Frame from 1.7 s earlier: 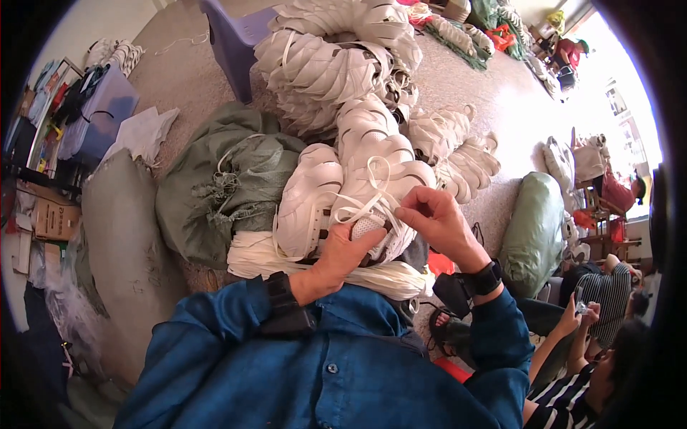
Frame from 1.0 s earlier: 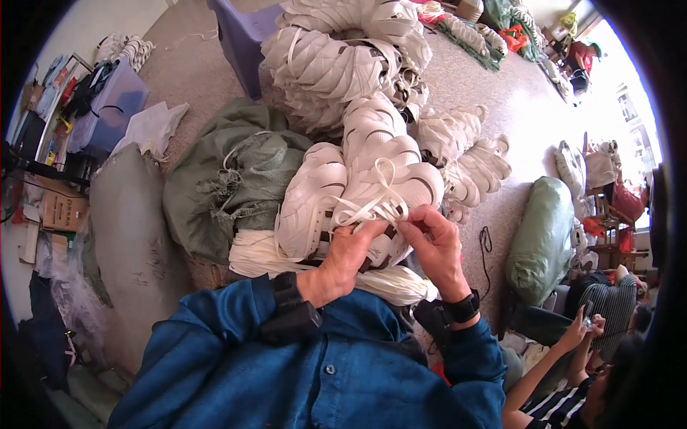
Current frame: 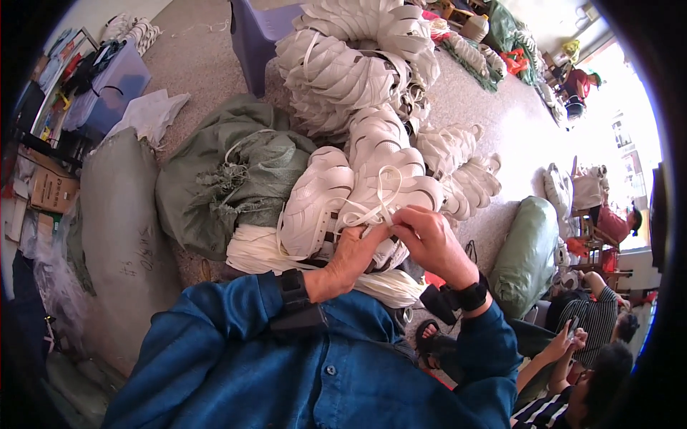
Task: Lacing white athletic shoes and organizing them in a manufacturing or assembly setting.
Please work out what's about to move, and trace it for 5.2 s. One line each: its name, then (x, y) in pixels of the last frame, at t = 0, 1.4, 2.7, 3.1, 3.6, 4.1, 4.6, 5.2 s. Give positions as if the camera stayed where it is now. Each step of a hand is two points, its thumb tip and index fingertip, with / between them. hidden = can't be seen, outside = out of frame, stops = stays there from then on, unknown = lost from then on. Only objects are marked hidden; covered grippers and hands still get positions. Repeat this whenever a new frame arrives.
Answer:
white shoelace: (376, 207) (376, 219) (387, 225) (380, 213) (386, 220) (383, 223) (383, 216) (387, 217)
left hand: (387, 226)/(394, 227) (376, 235)/(384, 234) (369, 220)/(377, 210) (354, 208)/(349, 200) (362, 233)/(369, 221) (379, 244)/(387, 236) (381, 245)/(388, 237) (380, 250)/(391, 235)
right hand: (395, 226)/(397, 223) (428, 275)/(430, 277) (403, 264)/(408, 273) (398, 251)/(397, 262) (524, 285)/(508, 305) (550, 293)/(548, 280) (398, 250)/(395, 254) (402, 247)/(408, 246)

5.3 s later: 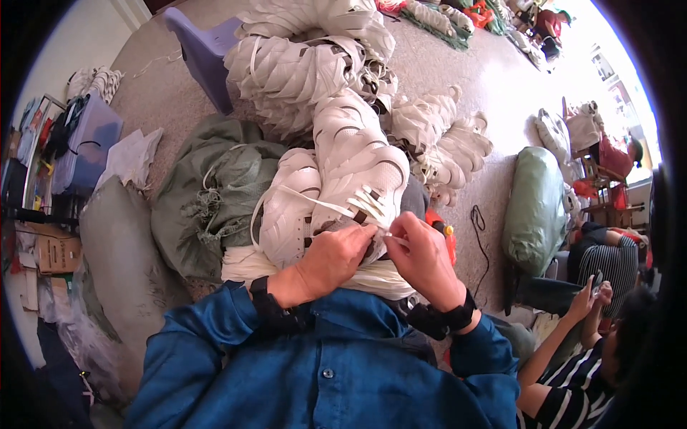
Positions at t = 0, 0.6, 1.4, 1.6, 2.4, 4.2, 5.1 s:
left hand: (367, 244)/(374, 226) (374, 236)/(380, 226) (297, 229)/(301, 227) (262, 223)/(262, 215) (363, 237)/(366, 227) (360, 242)/(363, 233) (338, 219)/(352, 200)
right hand: (388, 238)/(395, 235) (377, 247)/(391, 232) (372, 247)/(390, 226) (381, 242)/(392, 225) (363, 255)/(383, 243) (391, 238)/(388, 235) (378, 247)/(389, 229)

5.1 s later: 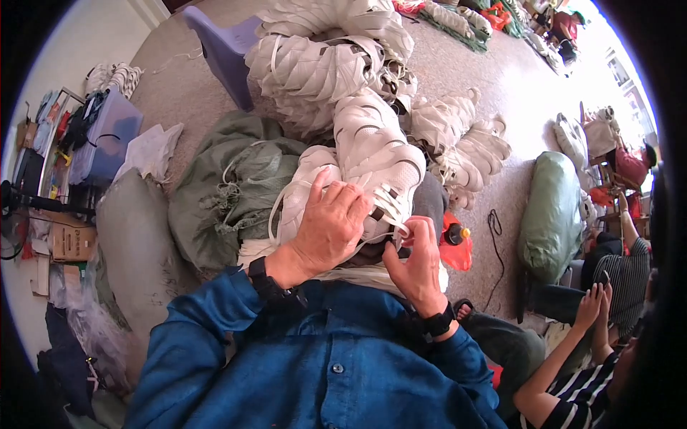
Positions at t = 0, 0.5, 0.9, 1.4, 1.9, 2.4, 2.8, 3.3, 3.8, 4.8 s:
left hand: (355, 216)/(369, 197) (344, 218)/(358, 201) (347, 214)/(363, 200) (342, 203)/(346, 196) (355, 202)/(356, 199) (355, 215)/(358, 200) (352, 210)/(353, 200) (355, 212)/(352, 204) (359, 203)/(361, 178) (327, 217)/(341, 207)
right hand: (393, 245)/(405, 228) (392, 239)/(409, 219) (420, 201)/(411, 199) (480, 211)/(466, 208) (457, 222)/(454, 210) (375, 228)/(374, 211) (367, 215)/(368, 203) (458, 285)/(461, 280) (409, 242)/(412, 236) (453, 252)/(432, 258)

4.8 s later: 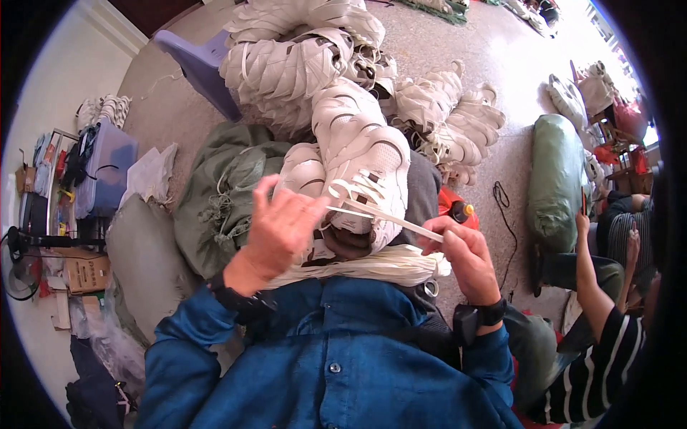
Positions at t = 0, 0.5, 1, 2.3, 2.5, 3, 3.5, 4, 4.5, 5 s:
left hand: (312, 213)/(323, 201) (362, 242)/(364, 227) (372, 237)/(376, 224) (378, 233)/(382, 223) (365, 234)/(366, 228) (339, 245)/(339, 241) (374, 226)/(373, 232) (318, 250)/(312, 247) (367, 246)/(369, 229) (374, 239)/(381, 221)
right hand: (446, 233)/(426, 241) (555, 246)/(531, 261) (404, 238)/(403, 234) (391, 242)/(396, 236) (381, 242)/(393, 226) (404, 224)/(405, 210) (381, 247)/(402, 244) (381, 237)/(396, 233) (398, 230)/(397, 225) (391, 234)/(396, 240)

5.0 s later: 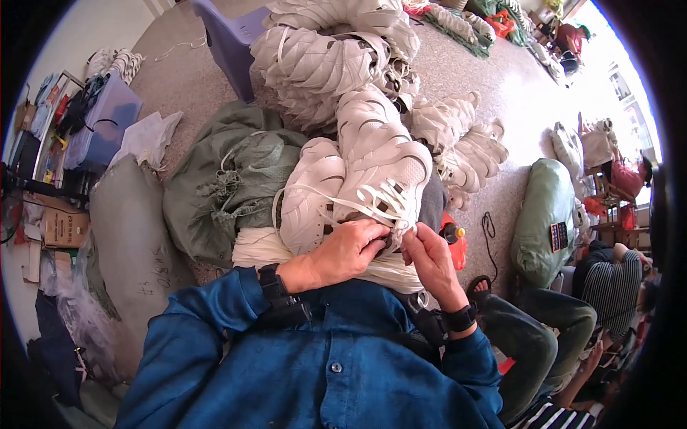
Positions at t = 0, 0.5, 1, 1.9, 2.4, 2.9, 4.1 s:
left hand: (382, 244)/(391, 227) (354, 250)/(374, 231) (363, 228)/(374, 211) (348, 198)/(347, 195) (350, 203)/(350, 199) (356, 218)/(357, 209) (357, 205)/(355, 197)
right hand: (400, 241)/(402, 248) (387, 247)/(401, 243) (399, 231)/(406, 217) (465, 212)/(458, 209) (466, 204)/(467, 187) (375, 167)/(367, 149) (400, 268)/(403, 267)

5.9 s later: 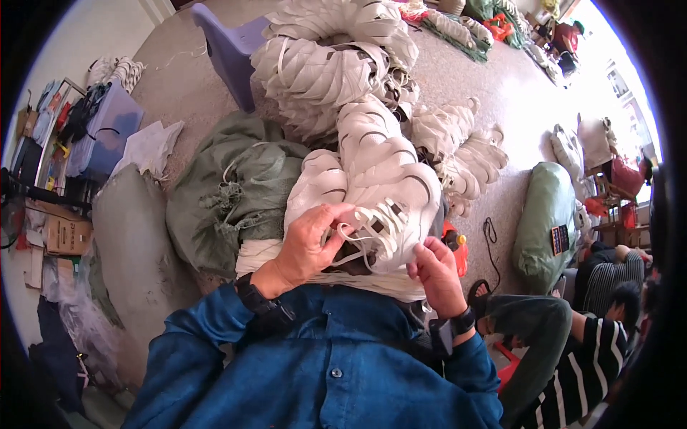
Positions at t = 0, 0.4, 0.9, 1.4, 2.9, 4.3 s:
white shoe upper: (395, 217) (387, 193) (318, 203) (324, 191) (294, 192) (310, 146)
white shoelace: (375, 226) (358, 202) (293, 219) (295, 216) hidden hidden
long stack of white shoe uppers: (372, 139) (372, 139) (372, 139) (354, 143) (421, 173) (434, 160)
left hand: (346, 232)/(351, 208) (328, 248)/(320, 200) (277, 216)/(278, 204) (355, 257)/(355, 241) (331, 168)/(309, 182) (319, 220)/(329, 181)
right hand: (417, 245)/(413, 238) (417, 199)/(404, 197) (327, 248)/(323, 227) (352, 166)/(376, 148) (431, 186)/(419, 173) (382, 229)/(406, 194)

